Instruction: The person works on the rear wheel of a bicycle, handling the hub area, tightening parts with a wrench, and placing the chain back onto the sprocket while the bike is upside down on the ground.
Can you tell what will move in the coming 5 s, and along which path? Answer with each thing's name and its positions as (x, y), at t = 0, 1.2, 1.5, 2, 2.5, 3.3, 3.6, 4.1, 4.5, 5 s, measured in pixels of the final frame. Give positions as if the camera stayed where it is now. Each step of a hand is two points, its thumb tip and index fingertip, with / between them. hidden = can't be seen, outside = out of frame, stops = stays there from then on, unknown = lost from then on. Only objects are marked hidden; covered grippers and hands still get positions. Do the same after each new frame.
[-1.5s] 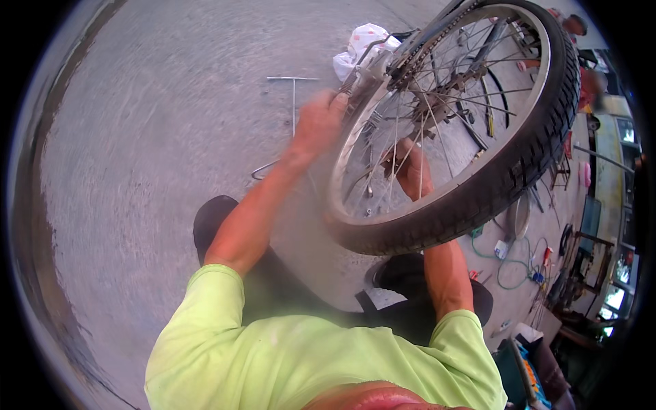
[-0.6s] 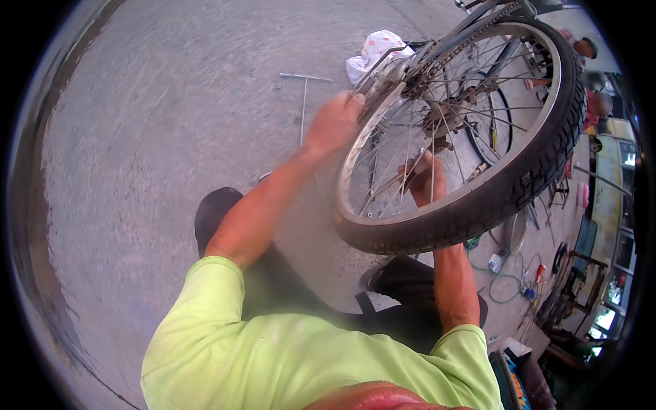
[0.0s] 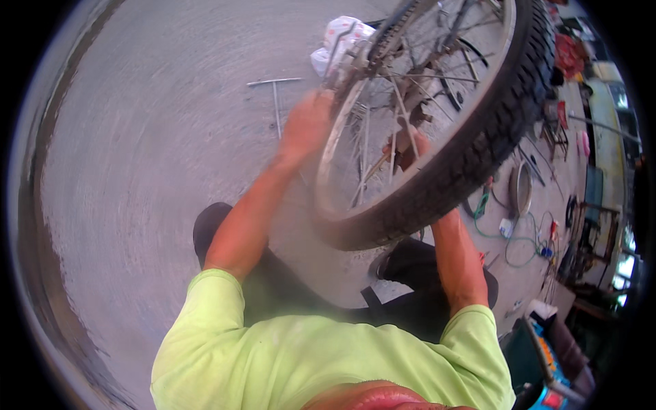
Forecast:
metal U-shaped bicycle kickstand: (371, 172) (374, 157) (380, 152) (372, 151) (362, 155) (355, 160) (361, 156) (360, 155) (366, 154) (368, 150)
left hand: (325, 93)/(324, 105) (301, 92)/(304, 109) (303, 89)/(305, 108) (295, 88)/(295, 106) (290, 88)/(291, 110) (284, 90)/(289, 112) (290, 85)/(294, 110) (293, 84)/(295, 110) (296, 93)/(301, 112) (298, 87)/(299, 109)
right hand: (416, 131)/(402, 132) (414, 107)/(386, 108) (417, 101)/(397, 106) (404, 102)/(385, 105) (390, 100)/(370, 102) (375, 109)/(363, 105) (379, 113)/(369, 106) (363, 121)/(357, 114) (401, 112)/(408, 95) (397, 104)/(399, 74)

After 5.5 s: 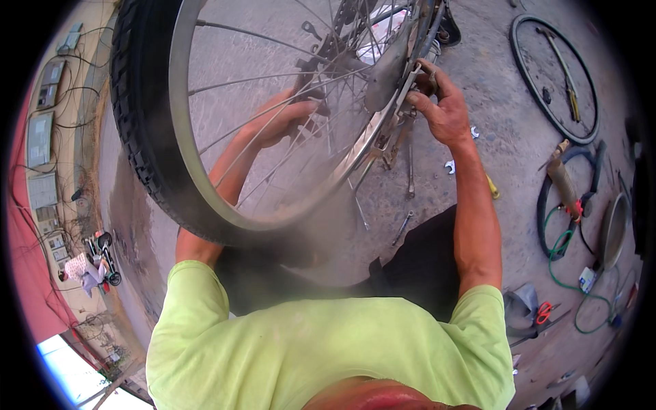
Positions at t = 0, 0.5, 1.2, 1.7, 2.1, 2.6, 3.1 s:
metal U-shaped bicycle kickstand: (377, 154) (387, 146) (394, 142) (396, 137) stops
left hand: (317, 104)/(321, 98) (334, 99)/(325, 105) (315, 110)/(309, 104) (351, 117)/(355, 103) (367, 124)/(369, 100) (360, 116)/(363, 109) (359, 107)/(361, 102)

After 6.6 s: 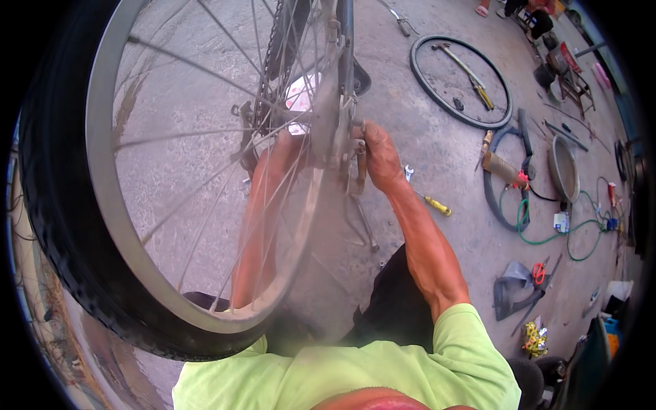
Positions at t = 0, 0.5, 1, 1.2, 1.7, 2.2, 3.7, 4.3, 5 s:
metal bicycle luggage rack: hidden hidden (332, 167) (347, 161) (344, 164) (341, 164) (349, 122) stops
right hand: (367, 128)/(346, 135) (356, 126)/(336, 134) (349, 146)/(335, 149) (365, 153)/(358, 149) (383, 214)/(385, 211) (345, 235)/(341, 231) (367, 188)/(369, 189) (326, 311)/(336, 317) (361, 162)/(361, 148)

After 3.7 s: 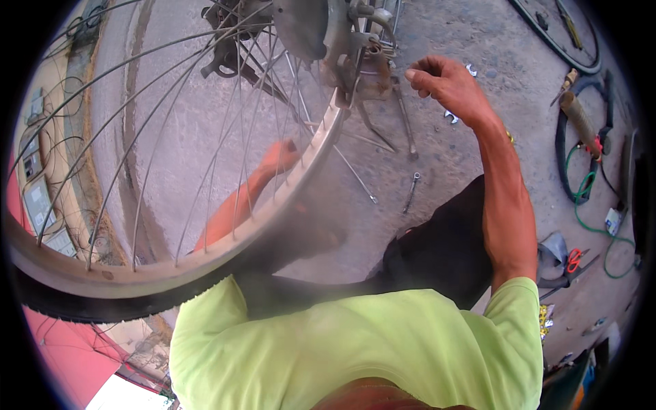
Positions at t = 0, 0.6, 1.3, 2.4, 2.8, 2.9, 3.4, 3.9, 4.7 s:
small metal axle nut: hidden hidden (373, 26) (367, 12) (379, 16) stops
left hand: (298, 159)/(292, 155) (324, 239)/(323, 224) (323, 266)/(332, 247) (325, 256)/(331, 235) (325, 255)/(331, 241) stops
right hand: (406, 81)/(410, 82) (324, 235)/(338, 242) (381, 39)/(384, 18) outside/(381, 22) outside/(385, 17) (376, 7)/(384, 19) (386, 33)/(380, 7) (387, 33)/(383, 8) (382, 27)/(385, 10)

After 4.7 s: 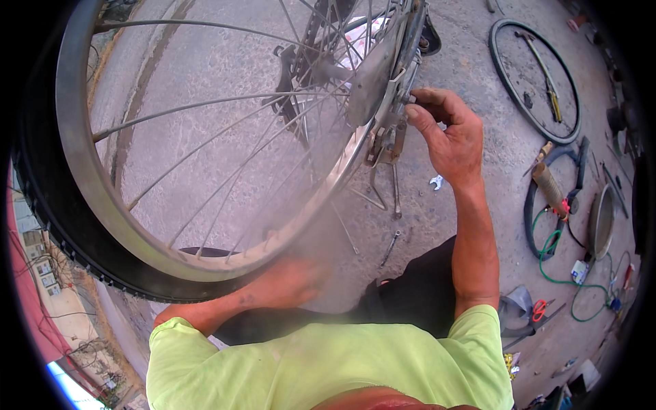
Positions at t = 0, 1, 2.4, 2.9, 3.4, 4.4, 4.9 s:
small metal axle nut: (410, 99) (411, 103) (418, 100) (406, 99) (390, 86) (400, 92) (404, 98)
left hand: (314, 292)/(325, 277) (313, 293)/(321, 280) (314, 293)/(329, 278) (316, 292)/(329, 277) (319, 296)/(335, 277) (324, 285)/(330, 266) (324, 282)/(327, 268)
right hand: (411, 110)/(416, 97) (418, 94)/(421, 99) (424, 90)/(419, 96) (412, 95)/(413, 103) (390, 92)/(395, 104) (390, 99)/(398, 99) (406, 94)/(411, 106)

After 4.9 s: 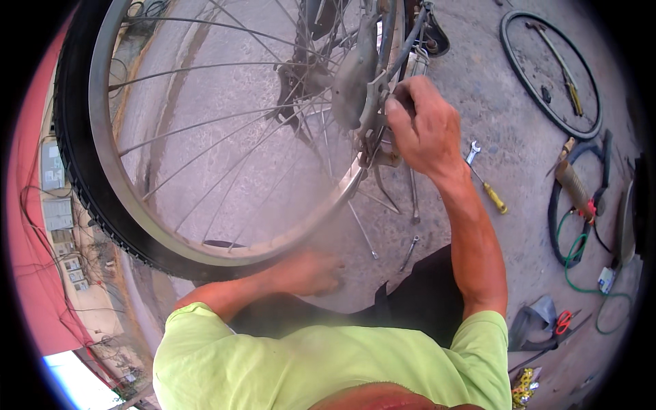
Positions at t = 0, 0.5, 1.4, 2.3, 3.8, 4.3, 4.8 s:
metal U-shaped bicycle kickstand: (379, 157) (379, 157) (379, 157) (379, 157) (379, 157) (370, 148) (382, 148)
metal bicycle luggage rack: (414, 64) (414, 64) (414, 64) (414, 64) (378, 58) stops
small metal axle nut: (394, 97) (393, 94) (393, 91) (392, 83) hidden hidden hidden
left hand: (334, 282)/(338, 269) (335, 284)/(342, 267) (334, 277)/(340, 259) (329, 270)/(333, 255) (325, 58)/(350, 83) (318, 54)/(340, 82) (323, 57)/(346, 88)
right hand: (393, 93)/(403, 105) (391, 93)/(404, 105) (390, 94)/(404, 103) (390, 86)/(402, 99) (349, 282)/(363, 281) (303, 155)/(330, 153) (327, 134)/(343, 143)

